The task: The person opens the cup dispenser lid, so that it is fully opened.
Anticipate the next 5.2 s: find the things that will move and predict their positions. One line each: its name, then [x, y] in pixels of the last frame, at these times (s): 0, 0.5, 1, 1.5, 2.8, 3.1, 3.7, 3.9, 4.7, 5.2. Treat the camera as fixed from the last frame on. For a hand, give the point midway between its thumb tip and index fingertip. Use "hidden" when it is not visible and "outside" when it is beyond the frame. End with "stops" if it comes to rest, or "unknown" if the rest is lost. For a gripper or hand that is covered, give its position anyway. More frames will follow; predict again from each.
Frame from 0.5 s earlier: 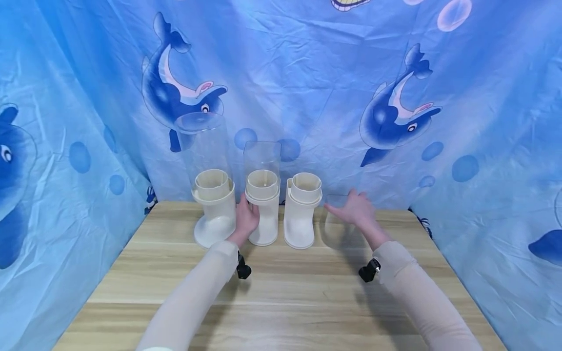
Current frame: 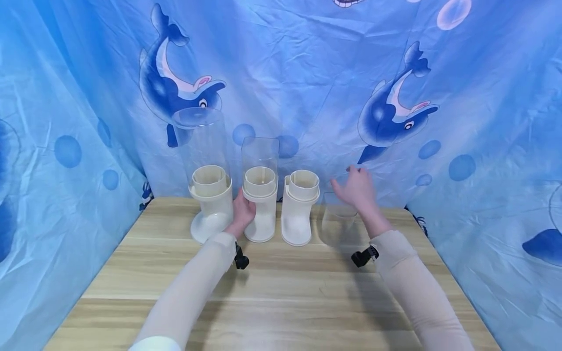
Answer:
white cup dispenser base: [261, 204] [260, 204] [263, 207] [266, 223] [296, 283] [295, 284] [298, 284] [301, 283] [300, 280] [303, 270]
clear plastic dispenser lid: [260, 164] [260, 164] [263, 166] [275, 176] [312, 233] [311, 237] [307, 238] [310, 236] [308, 233] [311, 228]
left hand: [244, 193] [244, 192] [245, 196] [249, 206] [276, 257] [276, 259] [272, 267] [274, 269] [273, 273] [278, 265]
right hand: [335, 173] [271, 155] [266, 162] [282, 173] [320, 235] [317, 238] [316, 236] [321, 235] [319, 236] [321, 232]

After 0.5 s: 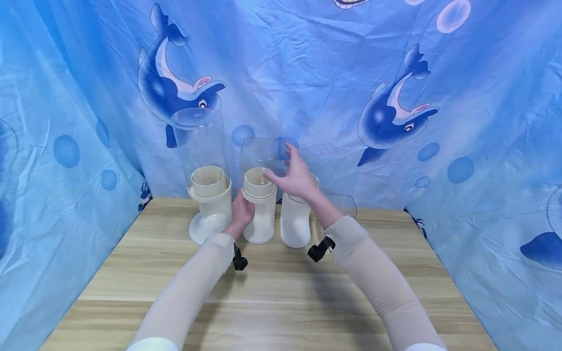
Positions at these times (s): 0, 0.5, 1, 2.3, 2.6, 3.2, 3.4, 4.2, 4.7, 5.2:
white cup dispenser base: [259, 205] [262, 208] [266, 224] [295, 286] [295, 287] [297, 287] [300, 285] [299, 282] [303, 272] [304, 268]
clear plastic dispenser lid: [260, 165] [262, 167] [275, 177] [312, 235] [311, 238] [306, 240] [309, 237] [308, 235] [310, 230] [311, 228]
left hand: [243, 193] [244, 197] [248, 207] [275, 259] [275, 261] [271, 269] [273, 271] [273, 275] [277, 267] [282, 263]
right hand: [270, 156] [266, 163] [282, 175] [320, 237] [317, 241] [316, 239] [320, 237] [318, 239] [321, 234] [317, 234]

